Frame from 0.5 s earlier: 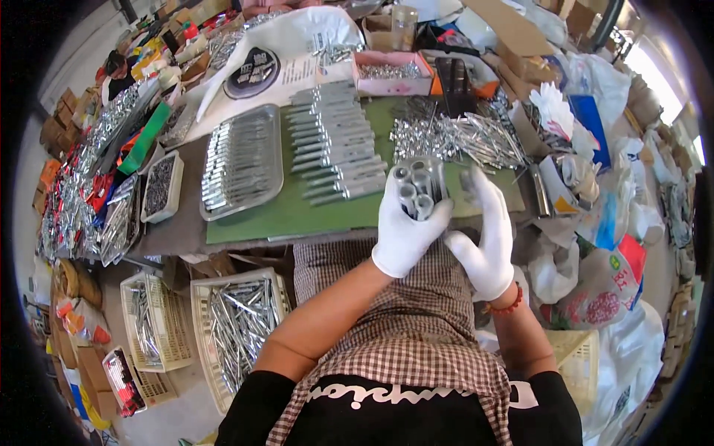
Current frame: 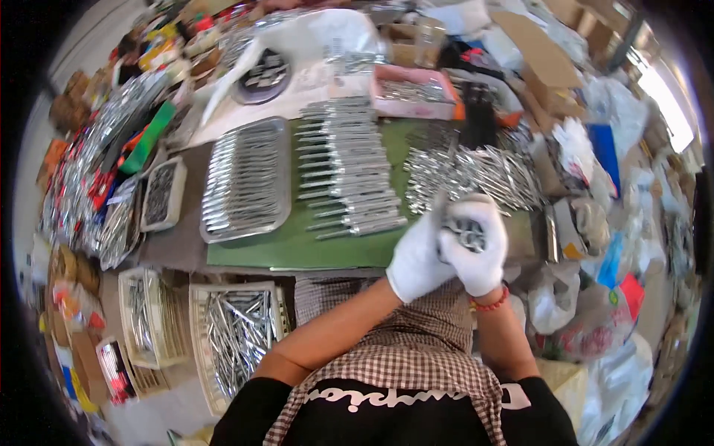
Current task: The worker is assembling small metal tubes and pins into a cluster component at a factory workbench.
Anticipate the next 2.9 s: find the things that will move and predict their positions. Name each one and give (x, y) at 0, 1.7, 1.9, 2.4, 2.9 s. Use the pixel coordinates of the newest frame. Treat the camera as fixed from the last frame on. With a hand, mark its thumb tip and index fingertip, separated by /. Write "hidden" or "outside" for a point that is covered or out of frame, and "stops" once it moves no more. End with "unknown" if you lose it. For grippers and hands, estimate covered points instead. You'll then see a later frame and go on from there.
bundle of metal tubes: (465, 231) (301, 300) (312, 306) (315, 309) (301, 309)
long metal pin with thick end: hidden (233, 218) (232, 265) (239, 290) hidden
left hand: (468, 253)/(446, 188) (301, 309)/(281, 284) (310, 310)/(288, 283) (309, 307)/(287, 282) (300, 310)/(285, 300)
right hand: (448, 234)/(460, 210) (222, 213)/(210, 168) (242, 263)/(207, 218) (255, 288)/(210, 262) (224, 203)/(224, 195)

